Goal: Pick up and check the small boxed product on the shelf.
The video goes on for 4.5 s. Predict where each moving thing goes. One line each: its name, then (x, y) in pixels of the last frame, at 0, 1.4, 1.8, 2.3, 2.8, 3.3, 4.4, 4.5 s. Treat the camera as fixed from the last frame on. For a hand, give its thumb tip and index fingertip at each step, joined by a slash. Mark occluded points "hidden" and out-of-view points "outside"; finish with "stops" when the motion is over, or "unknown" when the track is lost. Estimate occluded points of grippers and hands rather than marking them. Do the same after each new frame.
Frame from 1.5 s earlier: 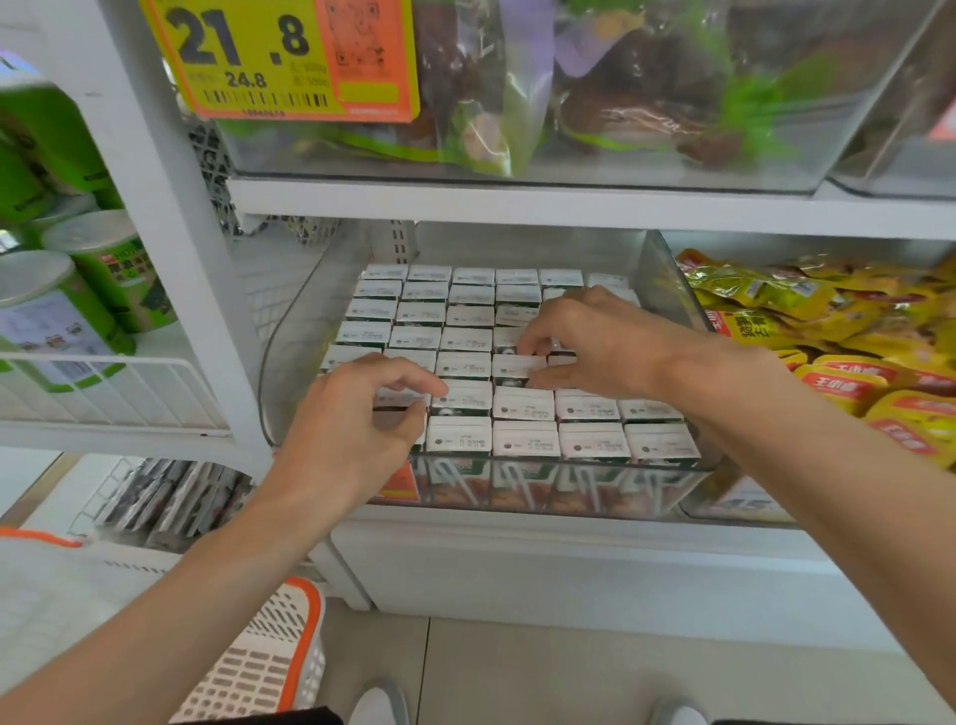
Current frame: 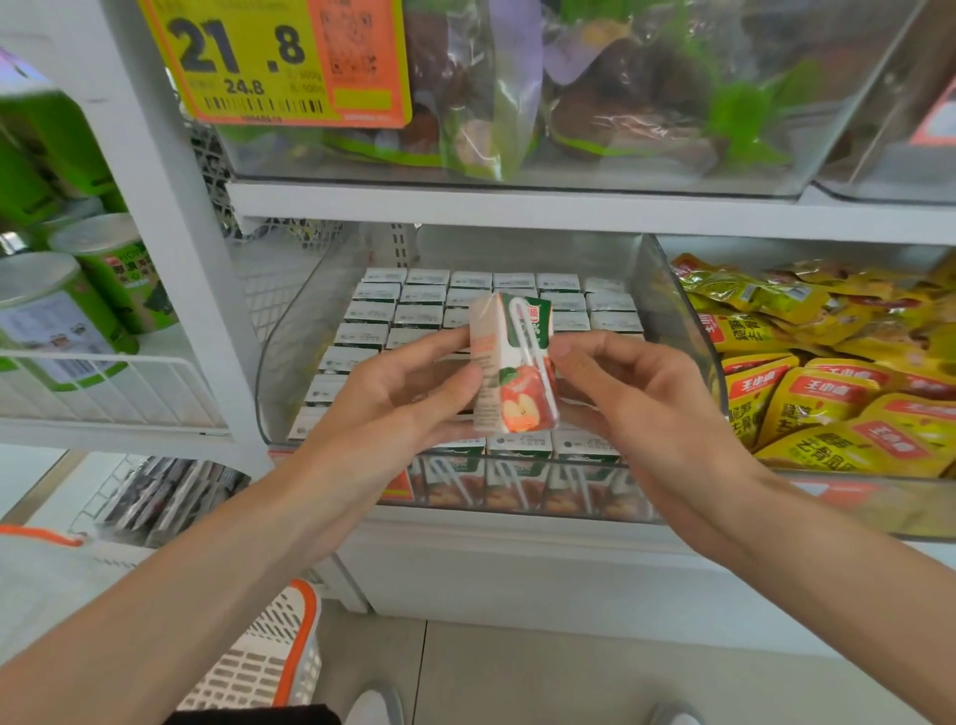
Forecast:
small apple juice carton: (512, 363) (496, 367) (505, 365) (510, 362) (504, 371) (510, 372) (542, 361) (538, 358)
left hand: (473, 374)/(488, 332) (480, 379)/(480, 342) (482, 381)/(485, 334) (471, 368)/(479, 329) (497, 387)/(509, 345) (494, 431)/(488, 340) (506, 395)/(515, 319) (500, 389)/(506, 316)
right hand: (558, 354)/(539, 360) (544, 365)/(528, 362) (527, 376)/(519, 367) (533, 373)/(525, 357) (514, 380)/(508, 359) (510, 435)/(511, 352) (558, 330)/(504, 359) (560, 324)/(498, 366)

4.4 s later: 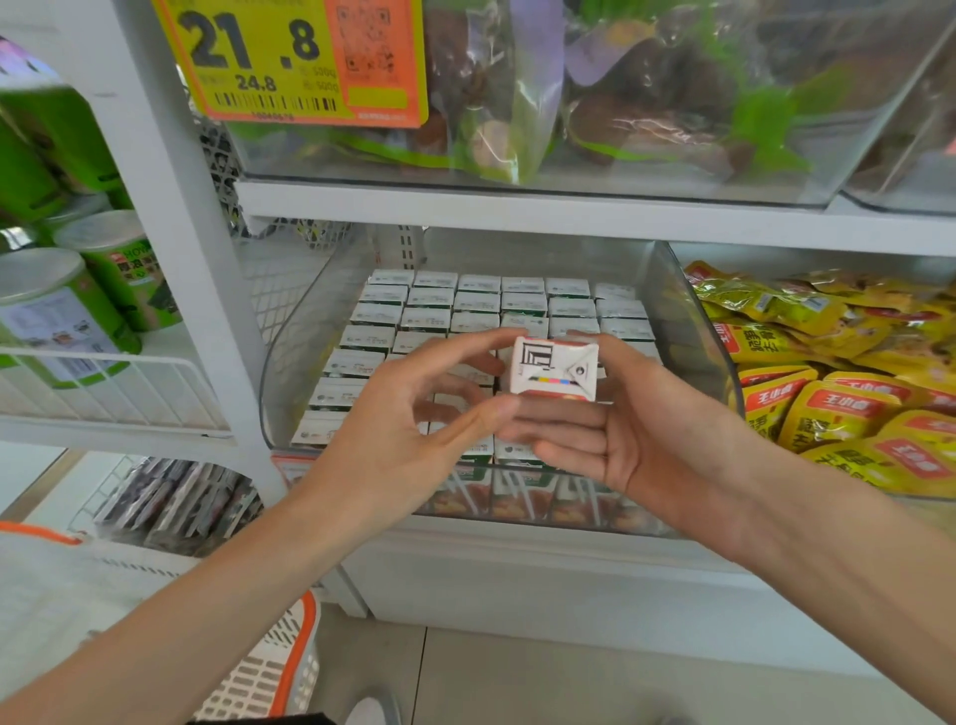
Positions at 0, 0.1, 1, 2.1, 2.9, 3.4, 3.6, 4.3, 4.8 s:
small apple juice carton: (554, 369) (550, 366) (511, 358) (523, 359) (522, 376) hidden hidden hidden hidden
small apple juice carton: hidden hidden hidden hidden (579, 379) (549, 377) (531, 378) (518, 368) (511, 370)
left hand: (517, 404)/(527, 326) (511, 398)/(518, 322) (484, 388)/(480, 325) (442, 408)/(464, 370) (448, 404)/(469, 366) (531, 377)/(549, 332) (510, 372)/(525, 354) (508, 384)/(517, 337) (482, 362)/(499, 335)
right hand: (570, 338)/(514, 366) (572, 332)/(508, 373) (518, 379)/(523, 323) (534, 362)/(521, 324) (588, 387)/(577, 360) (577, 335)/(564, 311) (565, 374)/(563, 321) (549, 351)/(520, 369) (533, 395)/(529, 354)

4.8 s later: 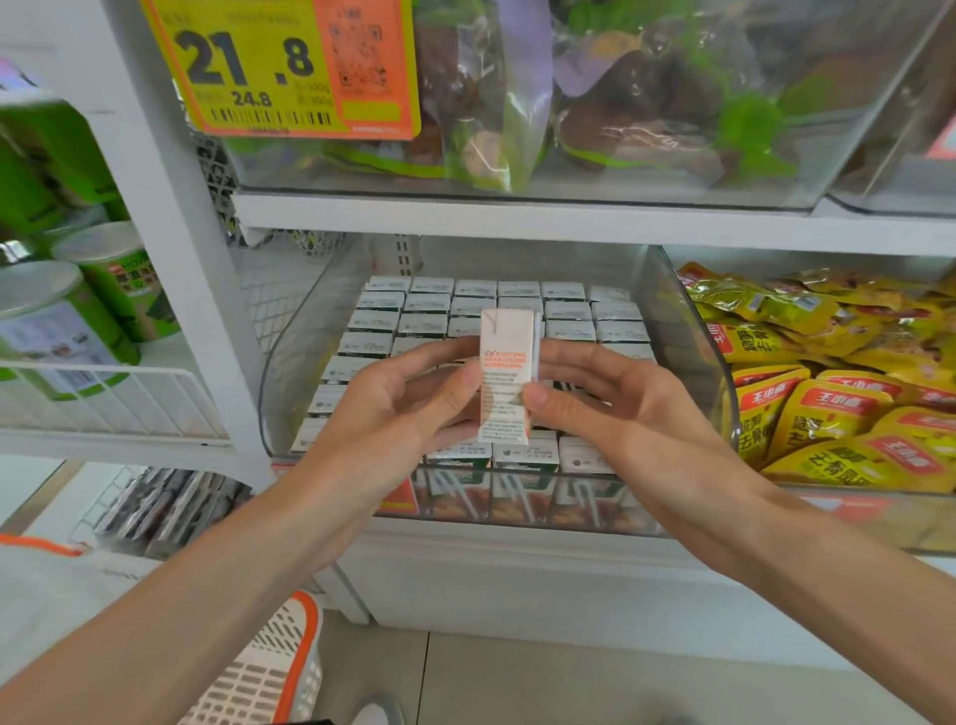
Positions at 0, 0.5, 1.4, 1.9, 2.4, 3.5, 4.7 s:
small apple juice carton: (508, 375) (510, 360) (513, 367) (519, 379) (529, 375) (532, 356) (539, 362)
left hand: (479, 368)/(495, 341) (490, 391)/(479, 335) (462, 373)/(481, 320) (506, 387)/(530, 358) (505, 385)/(503, 347) (490, 368)/(510, 332) (532, 367)/(528, 312)
right hand: (529, 399)/(525, 359) (548, 376)/(537, 364) (541, 387)/(538, 354) (525, 396)/(523, 378) (537, 388)/(533, 351) (555, 353)/(553, 320) (556, 390)/(546, 320)

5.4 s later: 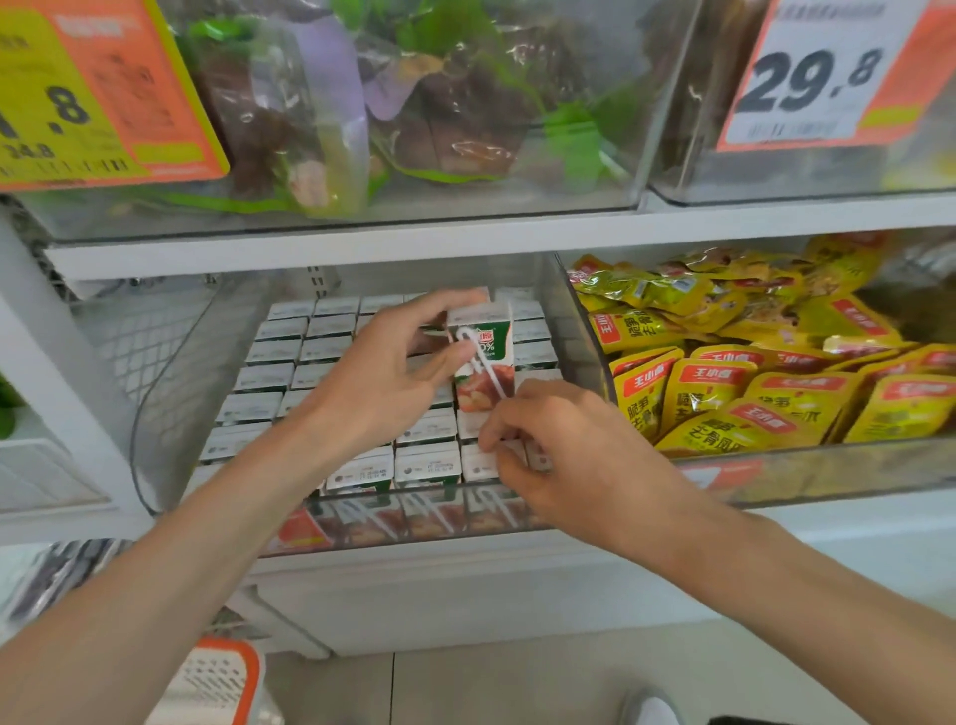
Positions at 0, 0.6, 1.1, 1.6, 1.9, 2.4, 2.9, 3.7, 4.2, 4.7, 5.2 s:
small apple juice carton: (482, 359) (485, 382) (484, 385) (483, 389) hidden hidden hidden hidden hidden hidden hidden
small orange juice carton: hidden hidden (538, 379) (534, 355) (449, 351) (371, 422) (391, 399) (396, 395) (399, 401) (372, 392) (390, 383)
left hand: (477, 345)/(498, 292) (482, 399)/(492, 358) (534, 390)/(536, 366) (522, 367)/(522, 339) (440, 342)/(436, 313) (346, 376)/(353, 379) (352, 395)/(357, 342) (351, 395)/(372, 354) (382, 400)/(409, 368) (360, 401)/(358, 372) (354, 404)/(353, 366)
right hand: (498, 447)/(477, 442) (506, 438)/(491, 437) (515, 443)/(504, 443) (514, 444)/(508, 446) (502, 427)/(499, 392) (399, 425)/(399, 400) (420, 408)/(419, 393) (426, 404)/(428, 389) (392, 426)/(383, 392) (407, 409)/(411, 375) (421, 388)/(414, 365)

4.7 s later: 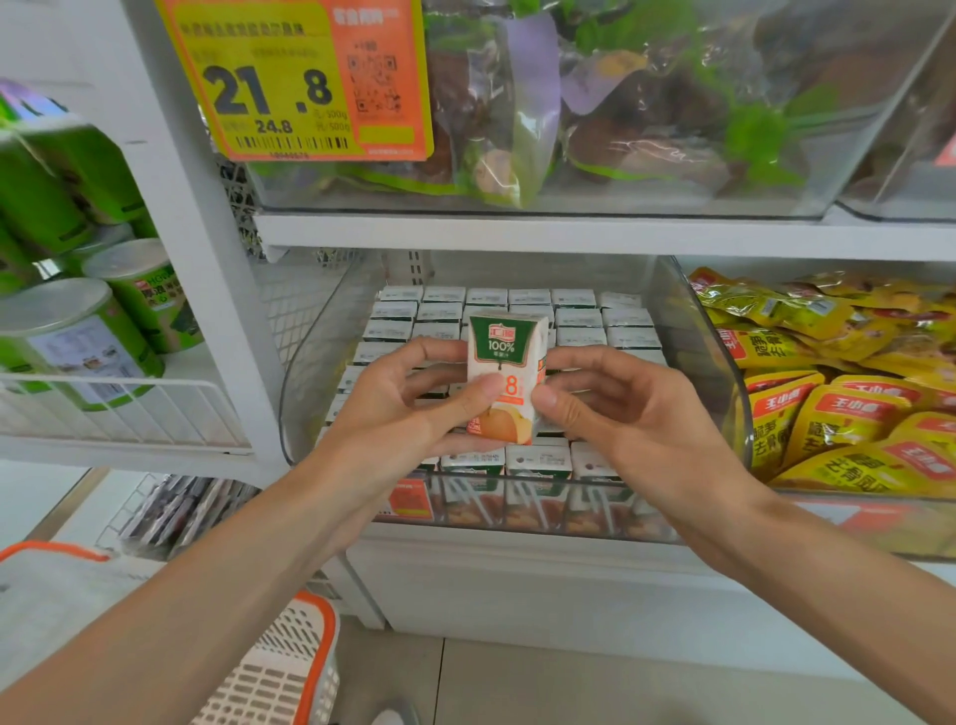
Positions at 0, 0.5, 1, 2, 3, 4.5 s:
small orange juice carton: (505, 378) (519, 371) (521, 382) (536, 379) (537, 384) (664, 367)
left hand: (496, 385)/(486, 357) (488, 387)/(484, 351) (518, 402)/(517, 350) (518, 399)/(506, 322) (511, 441)/(516, 333) (556, 411)/(582, 374)
right hand: (543, 398)/(543, 366) (549, 380)/(541, 357) (537, 378)/(536, 351) (548, 375)/(545, 331) (548, 373)/(544, 344) (654, 360)/(644, 312)

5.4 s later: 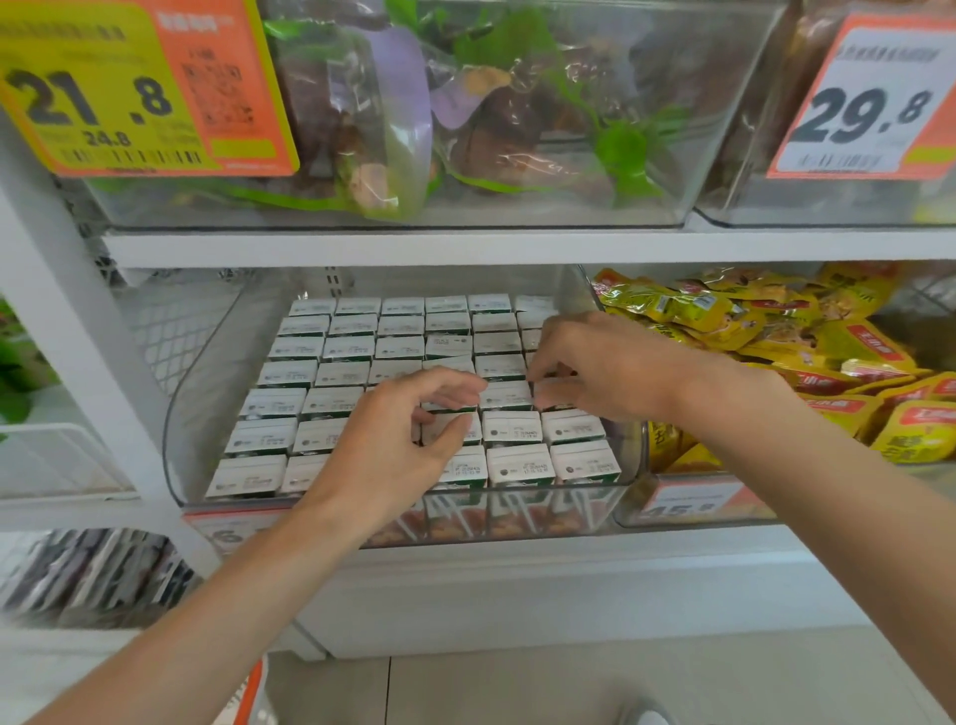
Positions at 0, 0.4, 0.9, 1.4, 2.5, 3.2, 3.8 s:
small apple juice carton: hidden (547, 363) (549, 364) (551, 357) (455, 415) (457, 435) (441, 419)
left hand: (464, 418)/(489, 387) (458, 419)/(480, 389) (457, 418)/(479, 390) (454, 420)/(479, 391) (454, 431)/(458, 383) (421, 435)/(453, 409) (429, 420)/(455, 404)
right hand: (532, 392)/(533, 381) (541, 369)/(530, 336) (539, 373)/(535, 343) (534, 367)/(531, 341) (490, 417)/(499, 358) (497, 439)/(498, 416) (450, 425)/(439, 397)

